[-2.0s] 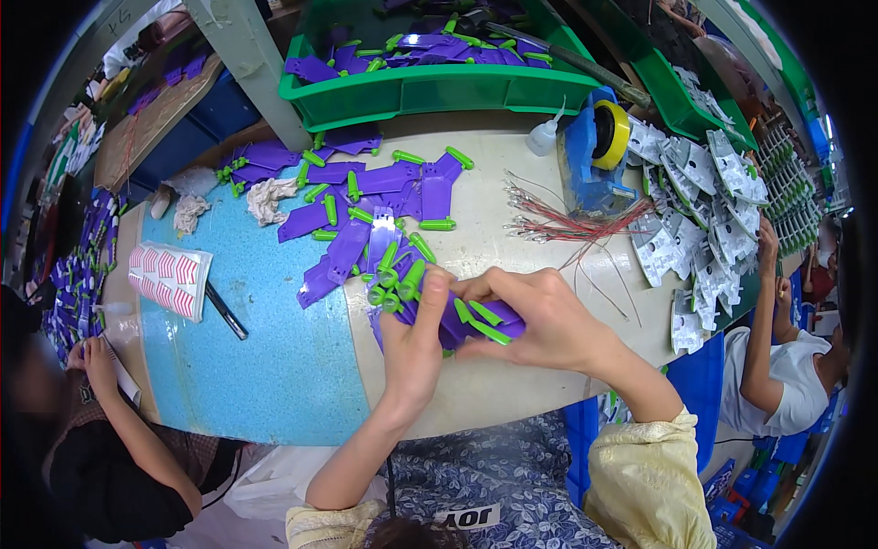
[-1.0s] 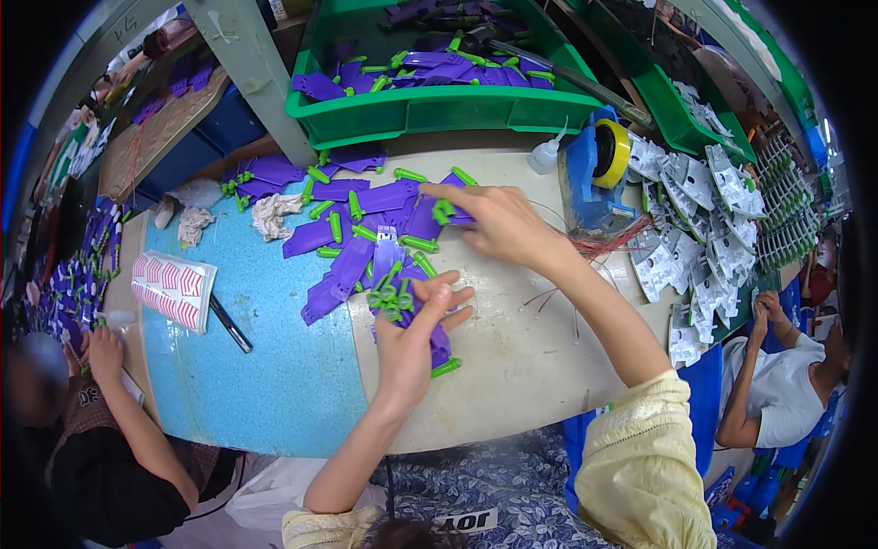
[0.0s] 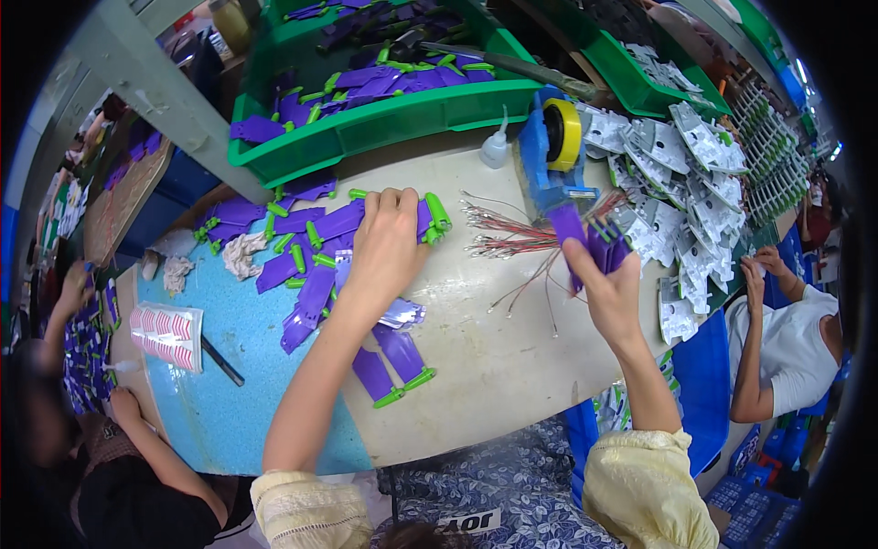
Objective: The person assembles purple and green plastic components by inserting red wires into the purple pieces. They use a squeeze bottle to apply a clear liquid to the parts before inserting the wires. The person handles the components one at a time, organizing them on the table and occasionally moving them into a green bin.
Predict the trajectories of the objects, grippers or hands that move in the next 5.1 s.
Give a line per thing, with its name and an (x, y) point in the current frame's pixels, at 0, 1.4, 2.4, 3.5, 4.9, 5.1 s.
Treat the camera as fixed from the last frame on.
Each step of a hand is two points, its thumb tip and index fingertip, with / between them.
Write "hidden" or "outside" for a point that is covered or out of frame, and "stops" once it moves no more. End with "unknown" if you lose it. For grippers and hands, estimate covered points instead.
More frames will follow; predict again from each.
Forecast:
bunch of purple and green plastic fins: hidden (415, 383) (445, 409) stops
small stack of purple and green plastic fins: (597, 244) (578, 284) (558, 302) stops
bunch of purple and green plastic fins: hidden hidden (375, 373) (335, 277) (339, 358) (321, 362)
small stack of purple and green plastic fins: hidden hidden hidden (446, 246) (396, 275) (400, 302)
left hand: (422, 235)/(407, 201) (446, 361)/(445, 334) (385, 352)/(357, 316) (351, 275)/(339, 283) (359, 343)/(363, 339) (346, 338)/(345, 322)
right hand: (558, 252)/(561, 246) (571, 298)/(567, 273) (423, 371)/(410, 351) (422, 269)/(422, 252) (401, 274)/(384, 266) (404, 306)/(387, 290)

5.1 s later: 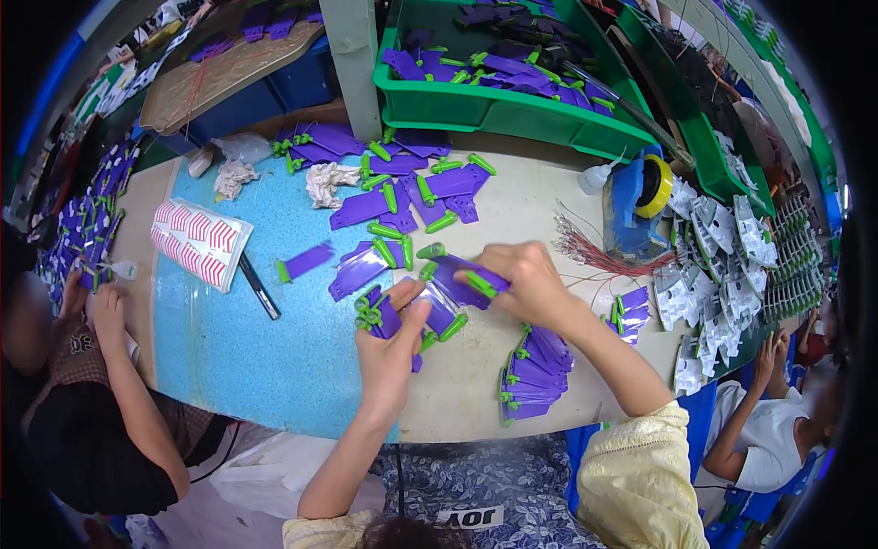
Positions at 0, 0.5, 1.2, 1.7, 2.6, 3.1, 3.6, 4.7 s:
bunch of purple and green plastic fins: (384, 318) (382, 311) (263, 329) (345, 259) (403, 364) (418, 315) (378, 261) (418, 291)
small stack of purple and green plastic fins: (480, 283) (447, 347) (299, 244) (472, 277) (478, 283) (481, 364) (455, 306) (504, 330)
left hand: (424, 301)/(419, 286) (395, 296)/(409, 283) (288, 316)/(290, 295) (386, 255)/(377, 236) (433, 360)/(427, 359) (454, 316)/(443, 304) (416, 258)/(413, 227) (457, 312)/(457, 257)
right hand: (482, 288)/(472, 268) (441, 334)/(429, 299) (313, 253)/(315, 235) (440, 295)/(456, 273) (483, 306)/(491, 280) (488, 346)/(484, 306) (431, 328)/(456, 299) (461, 352)/(473, 314)

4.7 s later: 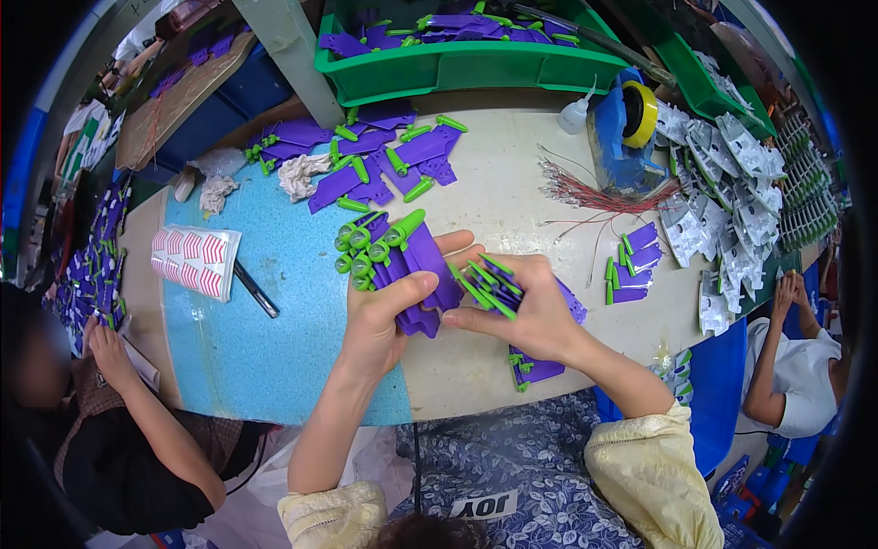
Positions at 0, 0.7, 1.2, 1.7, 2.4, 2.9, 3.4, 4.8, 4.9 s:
bunch of purple and green plastic fins: (388, 261) (382, 262) (469, 279) (489, 294) (540, 308) stops
small stack of purple and green plastic fins: (491, 287) (498, 296) (573, 301) (635, 258) (642, 239) stops
purple plastic fin with green tip: hidden hidden hidden hidden hidden (538, 242) (524, 226) (527, 213) (534, 211)
thin red wire with LED: hidden hidden hidden hidden hidden (607, 190) (520, 241) (532, 220) (540, 215)
left hand: (435, 276)/(431, 220) (423, 273)/(413, 253) (526, 296)/(506, 234) (540, 298)/(521, 268) (567, 324)/(578, 312) (512, 263)/(515, 239) (522, 257)/(511, 205) (525, 258)/(510, 237) (523, 259)/(512, 237)
right hand: (451, 318)/(457, 277) (469, 309)/(478, 292) (546, 321)/(560, 289) (647, 278)/(635, 246) (548, 261)/(538, 251) (585, 201)/(598, 188) (530, 243)/(531, 239) (543, 219)/(550, 218) (550, 214)/(556, 210)

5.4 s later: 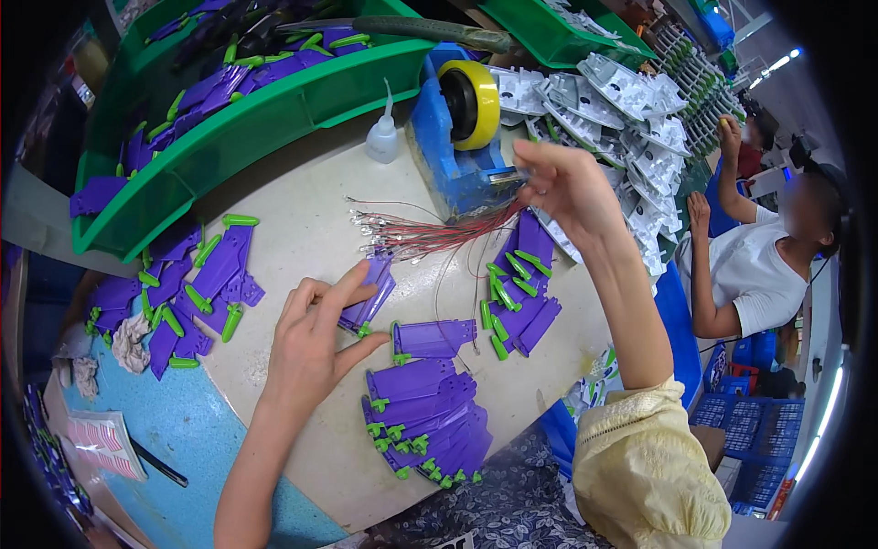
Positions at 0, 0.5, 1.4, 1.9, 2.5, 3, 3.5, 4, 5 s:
purple plastic fin with green tip: (368, 295) (360, 296) (322, 278) stops
purple plastic fin with green tip: (432, 338) (432, 338) (388, 314) (383, 314) (380, 314) (379, 308) (372, 313) (376, 298) (373, 295)
thin red wire with LED: (388, 274) (374, 291) (335, 280) stops
thin red wire with LED: hidden hidden (425, 289) (397, 322) (395, 321) (396, 319) (391, 325) (400, 291) (399, 279)
left hand: (381, 344)/(362, 262) (378, 332)/(354, 250) (370, 345)/(362, 314) (379, 346)/(344, 297) (379, 341)/(350, 301) (376, 341)/(356, 327) (378, 341)/(349, 319) (379, 347)/(351, 334) (380, 337)/(363, 250)
right hand: (516, 146)/(510, 169) (399, 324)/(381, 312) (409, 305)/(404, 299) (381, 324)/(378, 316) (385, 326)/(372, 320) (387, 325)/(377, 318) (383, 333)/(371, 326) (402, 286)/(405, 278) (407, 327)/(390, 314)

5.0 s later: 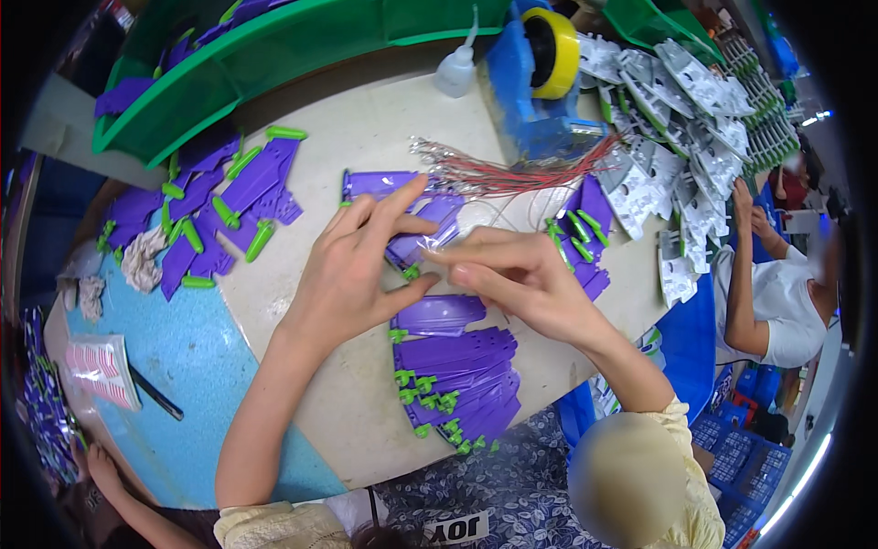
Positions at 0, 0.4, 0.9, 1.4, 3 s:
purple plastic fin with green tip: (424, 231) (409, 228) (381, 214) stops
purple plastic fin with green tip: (439, 314) (439, 314) (427, 260) (418, 266) (431, 235)
thin red wire with LED: hidden (500, 227) (623, 331) (419, 280) (454, 221)
left hand: (422, 278)/(424, 178) (404, 269)/(416, 237) (402, 302)/(408, 252) (421, 293)/(399, 222) (420, 297)/(397, 281)
right hand: (460, 269)/(441, 253) (511, 251)/(501, 235) (532, 325)/(540, 304) (430, 272)/(428, 269) (599, 103)/(592, 124)

